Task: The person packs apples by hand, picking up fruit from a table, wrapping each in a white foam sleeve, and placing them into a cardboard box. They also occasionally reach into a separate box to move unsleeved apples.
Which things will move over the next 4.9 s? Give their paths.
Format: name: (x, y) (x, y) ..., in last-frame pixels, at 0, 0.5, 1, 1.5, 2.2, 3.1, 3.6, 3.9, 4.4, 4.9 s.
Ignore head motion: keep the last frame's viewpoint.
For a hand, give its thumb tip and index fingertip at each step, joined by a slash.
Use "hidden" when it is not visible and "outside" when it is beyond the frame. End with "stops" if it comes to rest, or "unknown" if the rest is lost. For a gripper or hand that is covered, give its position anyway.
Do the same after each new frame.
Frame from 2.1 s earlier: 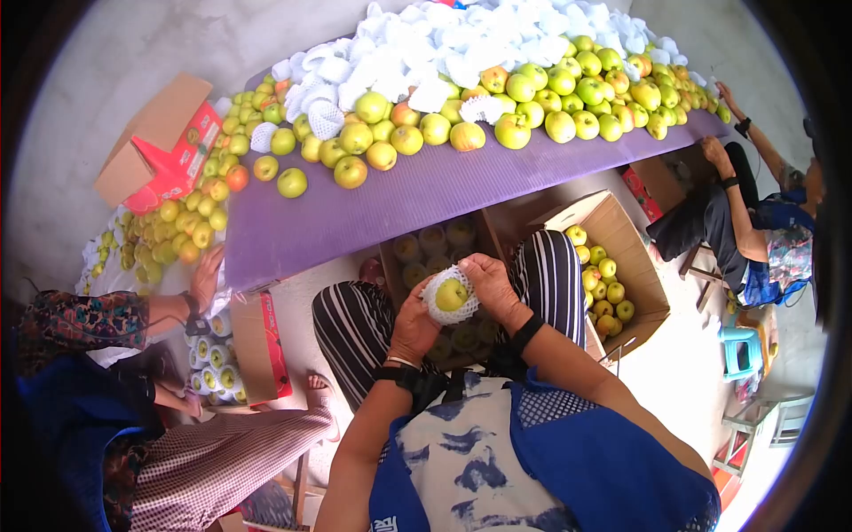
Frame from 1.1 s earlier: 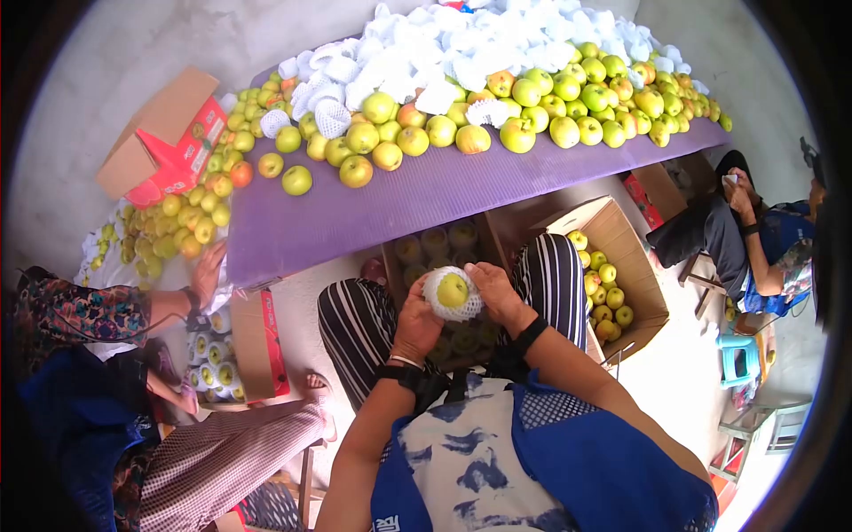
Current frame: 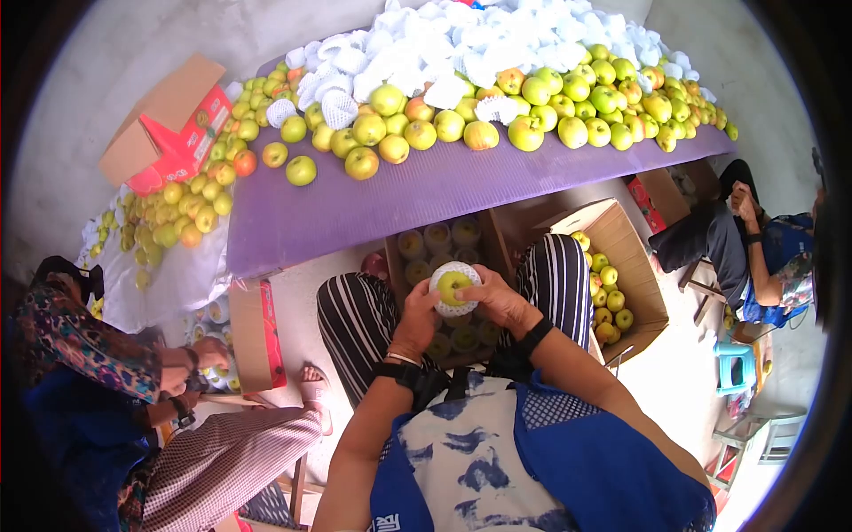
green apple in white foam sleeve: (454, 289) (449, 295) (450, 297) (434, 301) (450, 276) hidden hidden hidden hidden hidden
white foam net sleeve: (445, 92) (445, 92) (445, 92) (445, 92) (445, 92) (445, 92) (445, 92) (445, 92) (449, 91) (445, 264)
left hand: (429, 290)/(441, 276) (443, 294)/(449, 282) (451, 300)/(450, 285) (438, 302)/(436, 298) (296, 264)/(317, 242) (298, 254)/(325, 238) (311, 248)/(334, 233) (319, 248)/(338, 233) (340, 239)/(359, 227) (420, 274)/(421, 252)
right hand: (460, 291)/(454, 274) (453, 303)/(452, 279) (458, 279)/(445, 271) (443, 323)/(427, 285) (444, 285)/(450, 260) (410, 283)/(411, 268) (411, 268)/(413, 255) (408, 272)/(410, 272) (437, 115)/(441, 101) (454, 267)/(456, 249)

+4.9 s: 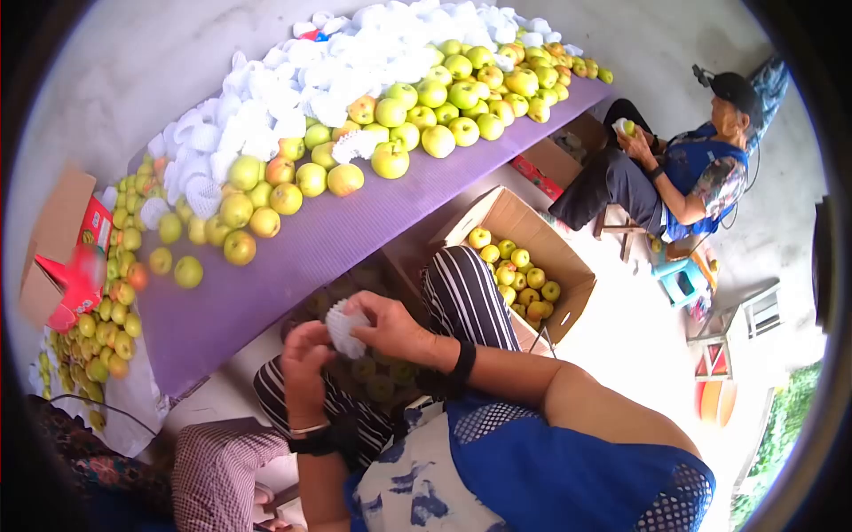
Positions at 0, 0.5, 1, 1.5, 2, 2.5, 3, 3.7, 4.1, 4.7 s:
white foam net sleeve: (346, 329) (379, 353) (355, 360) (357, 364) (355, 338) (342, 350) (335, 357) (345, 371) hidden hidden
left hand: (325, 349)/(319, 327) (362, 350)/(362, 347) (323, 346)/(331, 345) (324, 348)/(329, 342) (322, 348)/(330, 329) (336, 351)/(318, 330) (330, 352)/(332, 336) (161, 240)/(160, 236) (158, 221)/(157, 220) (165, 222)/(166, 215)
right hand: (355, 329)/(351, 311) (378, 339)/(367, 330) (361, 355)/(346, 349) (359, 344)/(351, 347) (362, 317)/(350, 316) (361, 332)/(359, 334) (358, 380)/(353, 374) (351, 390)/(356, 379) (353, 377)/(356, 369) (348, 374)/(354, 370)

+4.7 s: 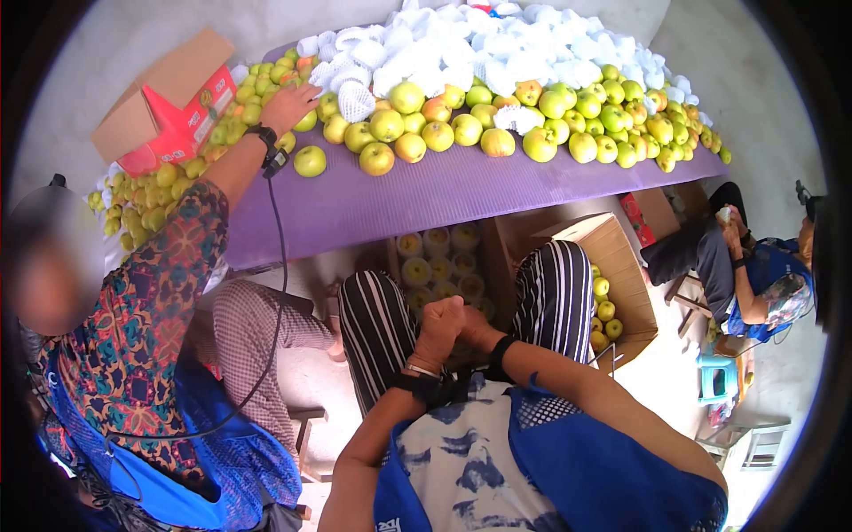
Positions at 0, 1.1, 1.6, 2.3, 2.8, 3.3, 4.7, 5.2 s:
white foam net sleeve: hidden (449, 307) (453, 308) (467, 307) (465, 307) (458, 302) (434, 286) (441, 285)
yellow-green apple: hidden hidden hidden (585, 314) (627, 263) (529, 247) (471, 289) (471, 284)
left hand: (315, 112)/(318, 106) (429, 295)/(429, 291) (434, 300)/(435, 297) (451, 295)/(451, 294) (441, 297)/(442, 293) (434, 292)/(436, 294) (434, 288)/(428, 289) (446, 288)/(442, 289)
right hand: (438, 326)/(443, 324) (589, 277)/(590, 259) (585, 315)/(589, 321) (579, 309)/(582, 314) (622, 282)/(639, 247) (559, 239)/(512, 230) (484, 299)/(461, 280) (481, 288)/(462, 278)

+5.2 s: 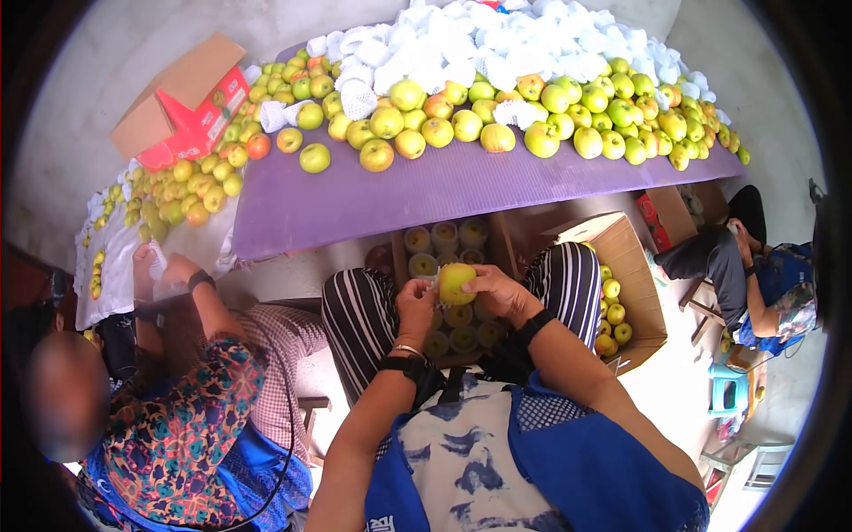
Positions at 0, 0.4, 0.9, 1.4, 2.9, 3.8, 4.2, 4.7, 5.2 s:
white foam net sleeve: (431, 283) (444, 281) (445, 278) (442, 286) (447, 286) (452, 286) (445, 292) (440, 276) (442, 285)
yellow-green apple: (457, 283) (453, 292) (457, 284) (447, 293) (438, 292) (446, 293) (445, 296) (442, 277) (444, 284)
left hand: (436, 287)/(433, 287) (431, 285)/(428, 283) (445, 298)/(441, 295) (450, 300)/(436, 281) (437, 288)/(435, 276) (440, 288)/(436, 275) (448, 295)/(440, 282) (423, 284)/(437, 271) (426, 289)/(433, 267)
right hand: (465, 287)/(450, 277) (456, 307)/(452, 283) (454, 301)/(465, 271) (452, 309)/(448, 275) (471, 268)/(477, 265) (459, 274)/(456, 271) (456, 282)/(453, 274) (446, 302)/(443, 296) (470, 280)/(474, 265)

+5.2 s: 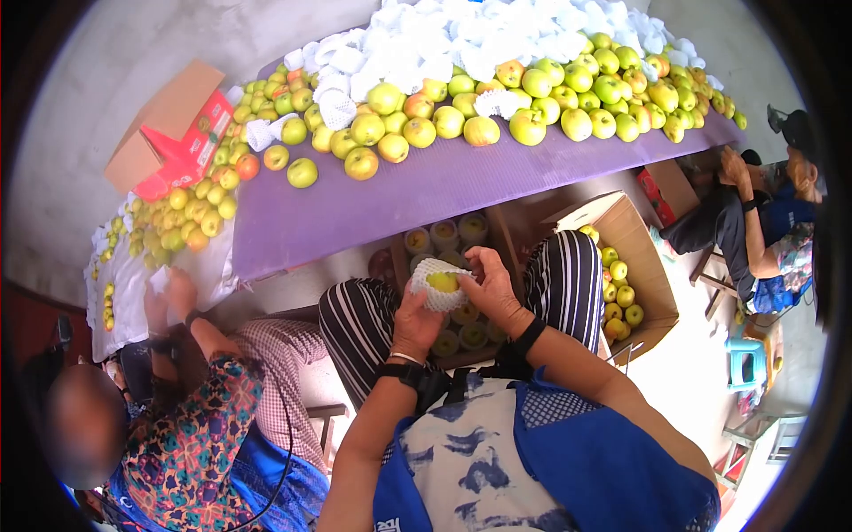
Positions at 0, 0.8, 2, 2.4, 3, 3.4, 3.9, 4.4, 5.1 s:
white foam net sleeve: (439, 286) (446, 290) (446, 319) (460, 267) hidden hidden hidden hidden hidden
yellow-green apple: (441, 285) (447, 290) (451, 318) (463, 264) hidden hidden hidden hidden hidden
left hand: (422, 292)/(429, 268) (427, 298)/(436, 272) (438, 299)/(452, 302) (386, 293)/(402, 297) (400, 283)/(419, 284) (407, 280)/(425, 283) (410, 277)/(429, 282) (411, 280)/(429, 283) (415, 282)/(430, 284)
right hand: (467, 278)/(469, 262) (466, 267)/(458, 270) (451, 343)/(436, 294) (451, 274)/(463, 250) (447, 265)/(447, 242) (447, 280)/(453, 262) (448, 286)/(453, 269) (449, 275)/(454, 259) (461, 145)/(468, 142)

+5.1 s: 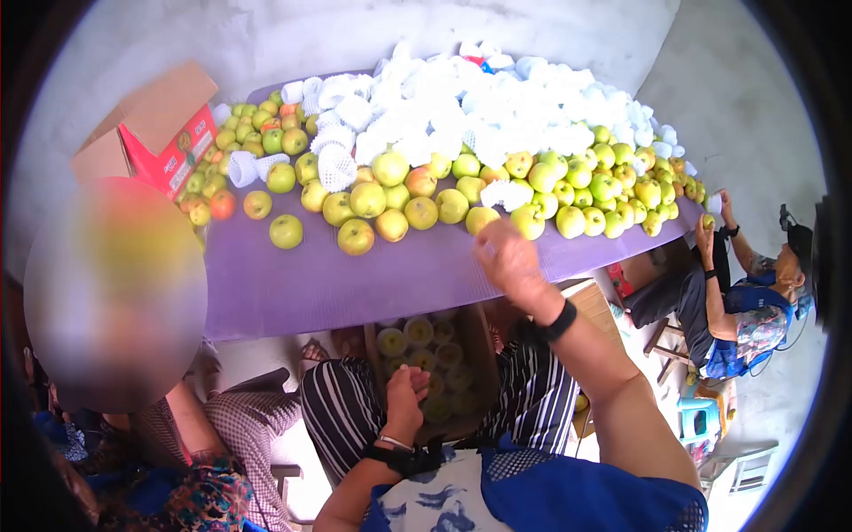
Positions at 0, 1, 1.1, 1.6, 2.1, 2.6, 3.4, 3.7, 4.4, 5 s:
crumpled white foam net sleeve: (505, 196) (450, 367) (451, 370) (440, 367) (452, 369) (444, 375) (444, 368) (430, 378) stops
left hand: (403, 368)/(417, 369) (429, 378)/(434, 371) (431, 381)/(435, 374) (415, 376)/(416, 374) (437, 382)/(438, 377) (440, 388)/(432, 387) (447, 391)/(444, 382) (434, 386)/(425, 380) (432, 386)/(426, 389) (410, 377)/(431, 383)
right hand: (479, 247)/(484, 244) (445, 370)/(437, 364) (446, 365)/(437, 366) (459, 365)/(460, 357) (462, 364)/(461, 356) (451, 377)/(448, 366) (455, 362)/(451, 356) (447, 375)/(443, 367) (449, 372)/(444, 363) (456, 372)/(450, 361)

